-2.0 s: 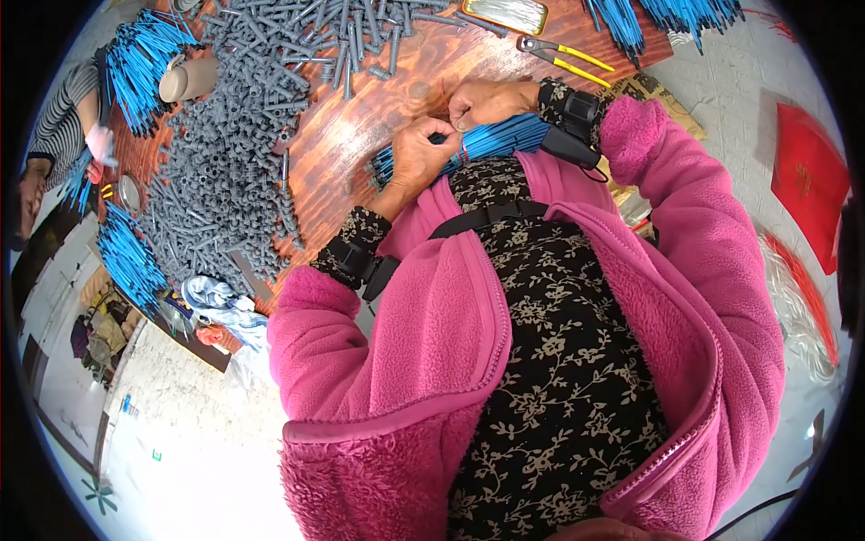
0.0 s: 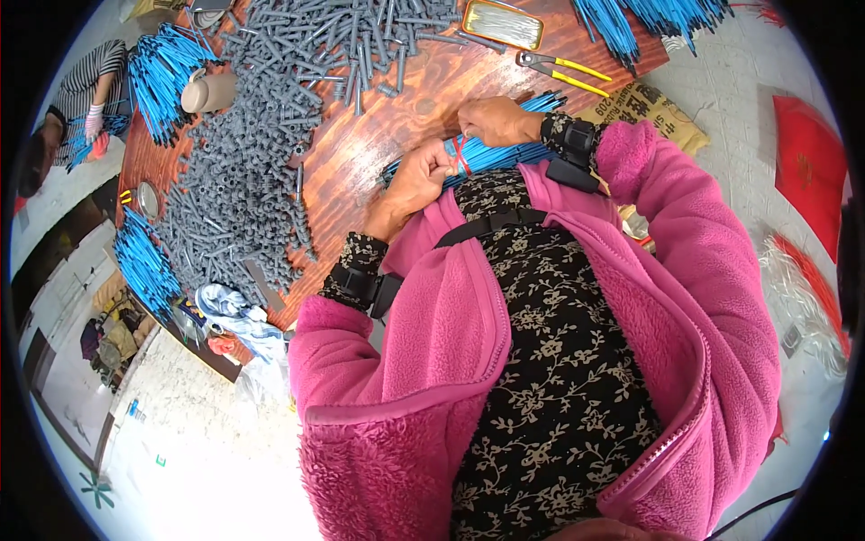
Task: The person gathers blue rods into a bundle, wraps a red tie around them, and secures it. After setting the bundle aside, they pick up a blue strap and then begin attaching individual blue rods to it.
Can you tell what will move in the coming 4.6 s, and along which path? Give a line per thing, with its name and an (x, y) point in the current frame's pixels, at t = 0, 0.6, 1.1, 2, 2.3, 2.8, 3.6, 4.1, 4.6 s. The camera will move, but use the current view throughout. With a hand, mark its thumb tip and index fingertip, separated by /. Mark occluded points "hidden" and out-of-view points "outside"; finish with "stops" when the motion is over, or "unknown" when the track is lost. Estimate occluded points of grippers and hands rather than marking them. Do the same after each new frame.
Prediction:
large bundle of blue rods: (476, 151) (483, 143) (481, 131) (446, 98) (455, 105) (447, 75) (465, 141) (463, 142) (490, 137)
red tie: (461, 156) (458, 151) (455, 143) (430, 130) (444, 122) (431, 103) (450, 147) (451, 148) (462, 146)
light blue strap: (453, 161) (450, 154) (449, 147) (427, 138) (441, 129) (429, 109) (445, 147) (443, 141) (452, 118)
left hand: (450, 169)/(448, 168) (451, 176)/(434, 130) (461, 165)/(460, 115) (395, 119)/(420, 97) (419, 108)/(431, 103) (444, 144)/(409, 86) (424, 178)/(439, 134) (426, 181)/(444, 137) (436, 183)/(451, 124)
right hand: (472, 131)/(471, 126) (481, 112)/(479, 98) (517, 86)/(514, 71) (491, 138)/(488, 135) (483, 143)/(486, 148) (464, 110)/(464, 125) (453, 113)/(436, 106) (437, 92)/(437, 94) (506, 29)/(497, 39)

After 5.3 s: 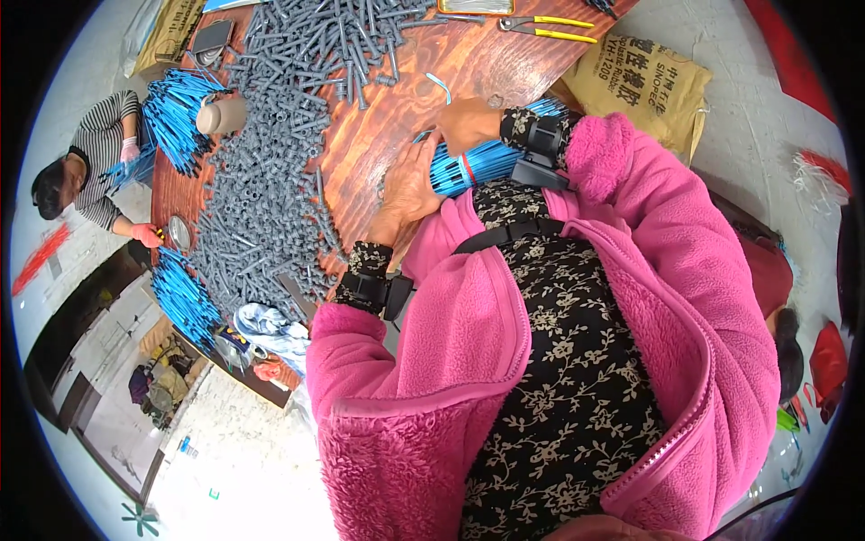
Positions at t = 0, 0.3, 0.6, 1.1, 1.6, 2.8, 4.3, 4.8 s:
large bundle of blue rods: (487, 160) (480, 153) (450, 141) (451, 147) (422, 119) (390, 138) hidden (413, 165)
red tie: (468, 169) (460, 164) (429, 154) (426, 165) (403, 121) (383, 138) hidden (421, 166)
light blue strap: (447, 115) (451, 156) (459, 16) (524, 34) (553, 74) (489, 97) (487, 112) (492, 114)
left hand: (446, 189)/(435, 128) (435, 187)/(425, 125) (409, 186)/(415, 142) (401, 189)/(386, 147) (369, 166)/(372, 172) (360, 156)/(372, 134) unknown
right hand: (455, 149)/(453, 135) (444, 144)/(444, 140) (511, 40)/(503, 55) (533, 17)/(529, 21) (521, 28)/(521, 25) (507, 129)/(509, 115) (500, 134)/(508, 135) (506, 138)/(515, 140)

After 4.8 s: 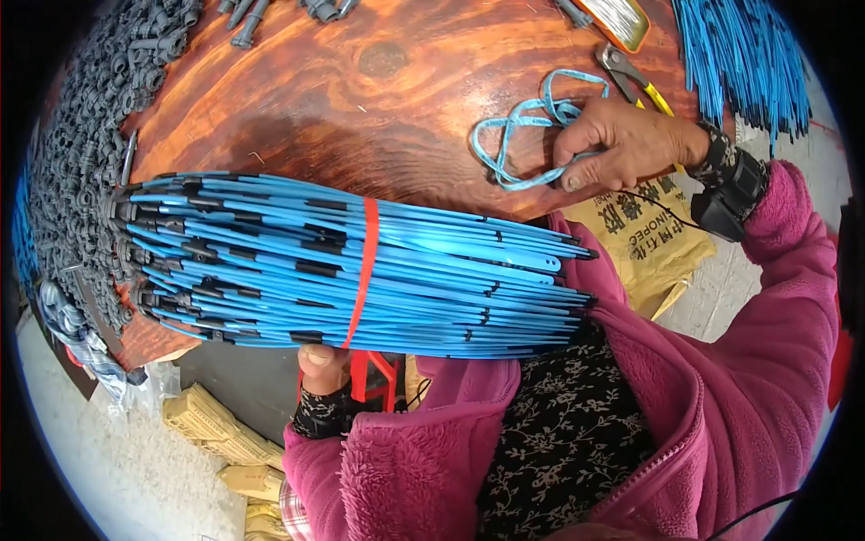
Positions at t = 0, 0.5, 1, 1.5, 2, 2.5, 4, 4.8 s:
large bundle of blue rods: (351, 268) (447, 348) (553, 348) (603, 233) hidden hidden hidden hidden
red tie: (368, 268) (499, 334) (556, 372) (610, 229) hidden hidden hidden hidden
light blue strap: (527, 133) (598, 190) (680, 238) (718, 202) (671, 216) (644, 205) (207, 302) (417, 453)
left hand: (295, 350)/(296, 254) (454, 400)/(421, 326) (554, 393)/(540, 339) (631, 224)/(600, 183) (604, 126)/(583, 110) (579, 188)/(571, 161) (169, 375)/(163, 365) (501, 451)/(506, 429)
right hand: (569, 190)/(580, 192) (616, 218)/(618, 218) (677, 263)/(664, 256) (728, 215)/(721, 215) (680, 205)/(670, 208) (648, 225)/(638, 224) (356, 206)/(353, 185) (427, 439)/(415, 424)

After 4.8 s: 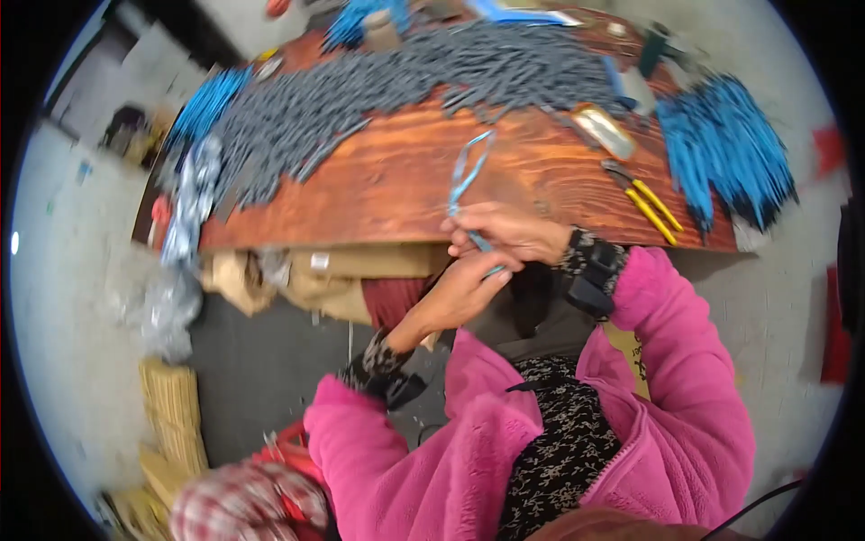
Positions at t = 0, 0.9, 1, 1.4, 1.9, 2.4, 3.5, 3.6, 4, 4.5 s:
light blue strap: (465, 183) (536, 172) (535, 170) (535, 170) (470, 196) (450, 177) (393, 177) stops
small bunch of blue rods: hidden hidden hidden hidden hidden (709, 172) (680, 162) (670, 162) (642, 168) (635, 192)
left hand: (506, 276)/(513, 265) (339, 152)/(336, 144) (340, 157)/(328, 151) (386, 164)/(373, 136) (429, 193)/(422, 166) (402, 166)/(392, 140) (664, 121)/(656, 108) (655, 120)/(657, 114) (629, 119)/(627, 114) (612, 117)/(612, 119)
right hand: (466, 210)/(458, 226) (644, 170)/(643, 169) (671, 162)/(675, 161) (717, 169)/(724, 170) (735, 192)/(734, 193) (728, 163)/(726, 167) (710, 213)/(710, 210) (701, 216)/(700, 215) (679, 225)/(682, 225) (653, 245)/(651, 238)

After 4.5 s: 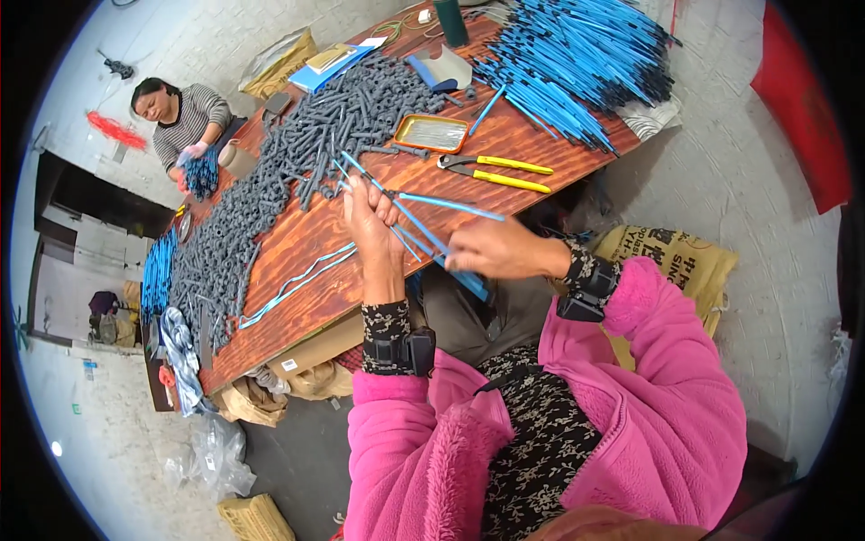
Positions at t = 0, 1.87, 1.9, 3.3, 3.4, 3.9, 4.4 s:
small bunch of blue rods: (412, 225) (443, 233) (443, 232) (393, 224) (393, 221) (398, 220) (398, 228)
left hand: (352, 178)/(362, 173) (377, 194)/(381, 180) (377, 194)/(381, 180) (342, 207)/(336, 194) (331, 209)/(332, 194) (336, 200)/(336, 192) (347, 204)/(347, 195)
right hand: (458, 260)/(462, 250) (584, 121)/(593, 109) (583, 118)/(592, 107) (517, 194)/(526, 187) (516, 193)/(525, 185) (505, 216)/(514, 208) (494, 250)/(499, 242)

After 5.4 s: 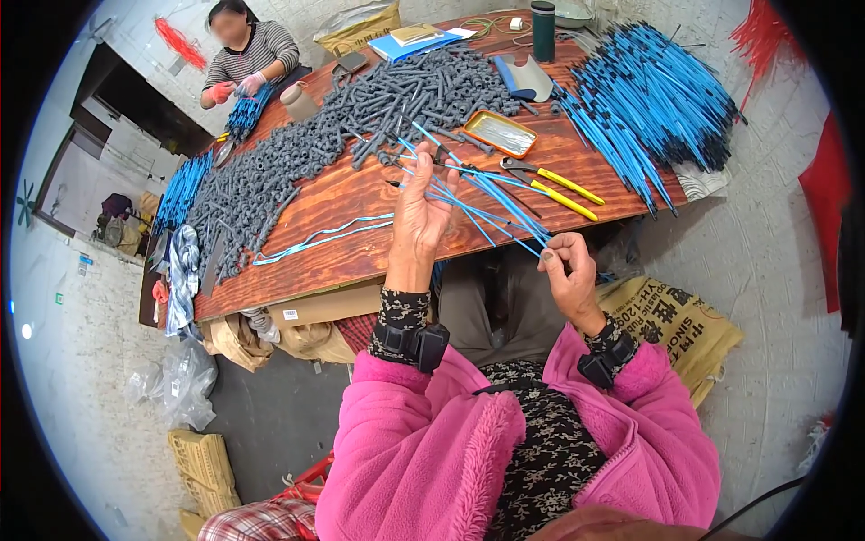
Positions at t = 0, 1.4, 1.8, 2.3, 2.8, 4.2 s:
small bunch of blue rods: (473, 196) (521, 213) (471, 190) (479, 201) (477, 206) (472, 205)
left hand: (422, 159)/(424, 148) (504, 157)/(519, 158) (420, 138)/(436, 133) (431, 144)/(447, 141) (430, 150)/(444, 147) (425, 156)/(430, 145)
right hand: (548, 251)/(552, 246) (508, 258)/(509, 259) (658, 171)/(663, 172) (648, 160)/(657, 165) (650, 154)/(653, 156) (566, 212)/(562, 214)

